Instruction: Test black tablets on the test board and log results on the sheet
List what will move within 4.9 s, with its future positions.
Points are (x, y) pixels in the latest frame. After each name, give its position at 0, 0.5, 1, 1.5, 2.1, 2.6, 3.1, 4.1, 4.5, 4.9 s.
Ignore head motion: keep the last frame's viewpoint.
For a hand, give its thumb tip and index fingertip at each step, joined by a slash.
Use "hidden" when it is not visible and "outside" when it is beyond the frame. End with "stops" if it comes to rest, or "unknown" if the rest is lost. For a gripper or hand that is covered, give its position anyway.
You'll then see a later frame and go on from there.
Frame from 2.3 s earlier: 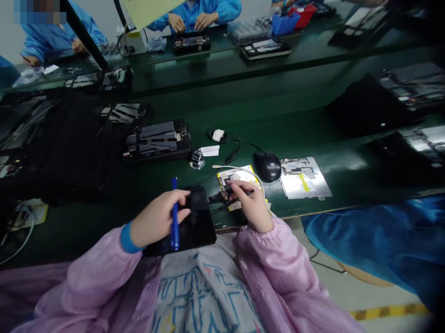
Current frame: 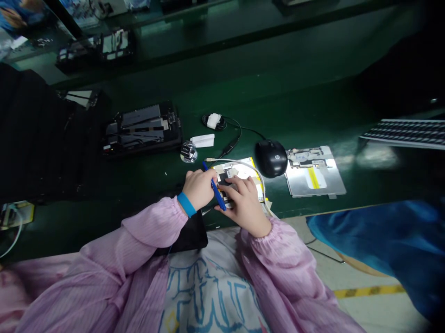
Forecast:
black tablet: (181, 231) (181, 231) (181, 231) (181, 231) (181, 231) (181, 231) (167, 224) (159, 235) (156, 235) (154, 236)
blue marker pen: (214, 187) (211, 182) (224, 206) (221, 210) (214, 198) (214, 198) (161, 198) (104, 227) (102, 238) (98, 234)
left hand: (212, 184)/(215, 186) (216, 182)/(212, 180) (221, 205)/(227, 201) (232, 204)/(224, 204) (212, 193)/(216, 197) (211, 194)/(216, 197) (178, 192)/(166, 195) (111, 220)/(102, 225) (106, 226)/(103, 227) (107, 223)/(102, 226)
right hand: (217, 204)/(218, 187) (227, 201)/(223, 188) (242, 198)/(237, 192) (232, 199)/(237, 199) (230, 202)/(224, 190) (229, 202)/(222, 189) (225, 201)/(222, 190) (214, 188)/(220, 185) (192, 212)/(197, 191) (170, 245)/(172, 213)

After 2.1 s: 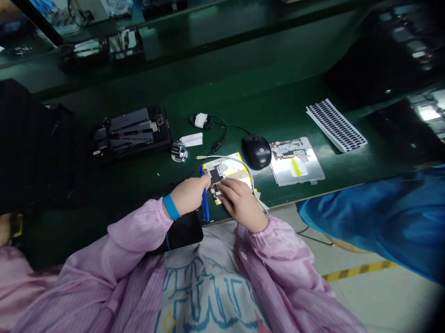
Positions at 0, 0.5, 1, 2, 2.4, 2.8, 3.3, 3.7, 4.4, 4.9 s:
black tablet: (175, 225) (175, 225) (157, 224) (137, 244) (131, 247) (129, 249) (125, 248) (122, 249) (118, 252) (119, 255)
blue marker pen: (205, 194) (205, 194) (154, 197) (99, 233) (97, 244) (93, 240) (94, 232) (101, 224) (102, 225) (97, 225)
left hand: (204, 190)/(207, 193) (202, 190)/(207, 193) (170, 190)/(159, 194) (105, 225)/(97, 231) (101, 232)/(98, 233) (101, 228)/(97, 232) (103, 220)/(96, 225) (111, 210)/(105, 218) (109, 206)/(107, 216) (103, 209)/(101, 217)
right hand: (221, 197)/(215, 186) (220, 197)/(212, 186) (216, 196)/(213, 186) (206, 185)/(211, 181) (185, 209)/(188, 188) (166, 244)/(166, 213) (164, 262)/(148, 241) (162, 263)/(149, 227) (143, 268)/(135, 244) (109, 212)/(113, 214)

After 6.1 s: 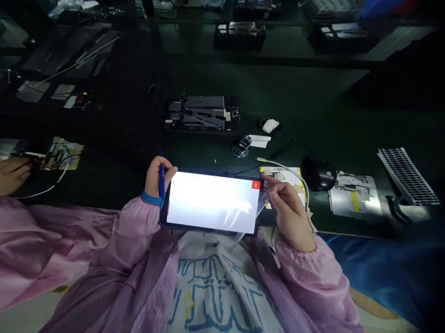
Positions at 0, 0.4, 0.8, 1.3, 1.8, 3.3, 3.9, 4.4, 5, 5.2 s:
clear protective film: (242, 218) (237, 227) (229, 238) (224, 222) (284, 205) (211, 203) stops
left hand: (180, 167)/(169, 168) (181, 165)/(173, 168) (179, 165)/(172, 169) (178, 162)/(171, 166) (178, 160)/(172, 164) (172, 160)/(172, 168) stops

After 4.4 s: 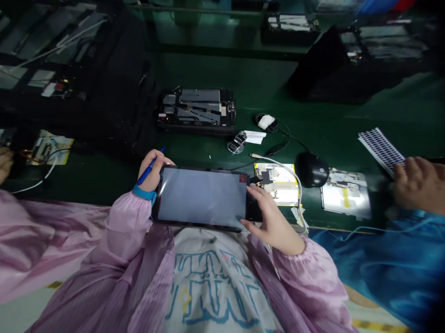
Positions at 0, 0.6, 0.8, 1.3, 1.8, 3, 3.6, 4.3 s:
black tablet: (203, 198) (205, 198) (207, 197) (205, 198) hidden (188, 197) stops
blue marker pen: (149, 167) (150, 169) (151, 169) (151, 169) hidden (157, 162) (154, 162) (153, 165)
clear protective film: (203, 198) (205, 198) (207, 197) (205, 198) hidden (188, 197) stops
white USB cable: (296, 178) (296, 178) (296, 178) (296, 178) (265, 162) (299, 179) (299, 178) (292, 181)
right hand: (243, 219)/(246, 188) (215, 233)/(214, 209) (207, 232)/(202, 217) (212, 227)/(208, 211) (253, 152)/(254, 154) (258, 197)/(257, 200) (255, 195)/(254, 200) (250, 196)/(250, 199)

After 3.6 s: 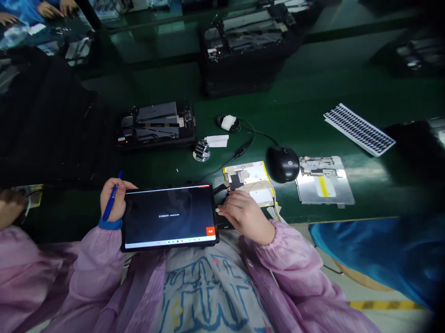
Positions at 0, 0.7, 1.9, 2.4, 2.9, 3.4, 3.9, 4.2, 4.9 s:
black tablet: (170, 217) (171, 216) (178, 204) (178, 204) (178, 204) (178, 204) (176, 199) (164, 205) (171, 208)
blue marker pen: (112, 197) (111, 200) (147, 62) (100, 56) (47, 128) (106, 192) (103, 173) (73, 204) (93, 213)
clear protective film: (170, 217) (171, 216) (178, 204) (178, 204) (178, 204) (178, 204) (176, 199) (164, 205) (171, 208)
white USB cable: (263, 181) (259, 185) (245, 190) (245, 190) (245, 190) (245, 190) (245, 190) (255, 186) (253, 191)
stack of black tablets: (247, 51) (247, 51) (197, 53) (179, 41) (129, 103) (123, 110) (120, 96) stops
left hand: (124, 182)/(123, 187) (123, 184)/(124, 189) (149, 49)/(170, 75) (96, 31)/(132, 60) (36, 105)/(90, 116) (111, 180)/(121, 179) (121, 167)/(119, 167) (101, 194)/(98, 192) (116, 199)/(106, 200)

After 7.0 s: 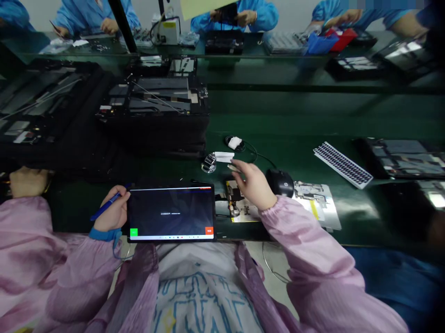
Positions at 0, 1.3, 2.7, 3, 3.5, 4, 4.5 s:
blue marker pen: (106, 205) (110, 202) (111, 206) (117, 207) (112, 205) (112, 208) (115, 204)
white USB cable: (242, 176) (260, 192) stops
right hand: (231, 176)/(224, 168) (222, 212)/(220, 210) (214, 220)/(211, 217) (217, 218)/(214, 221) (198, 206)/(204, 180) (141, 273)/(131, 241) (188, 245)/(180, 235)

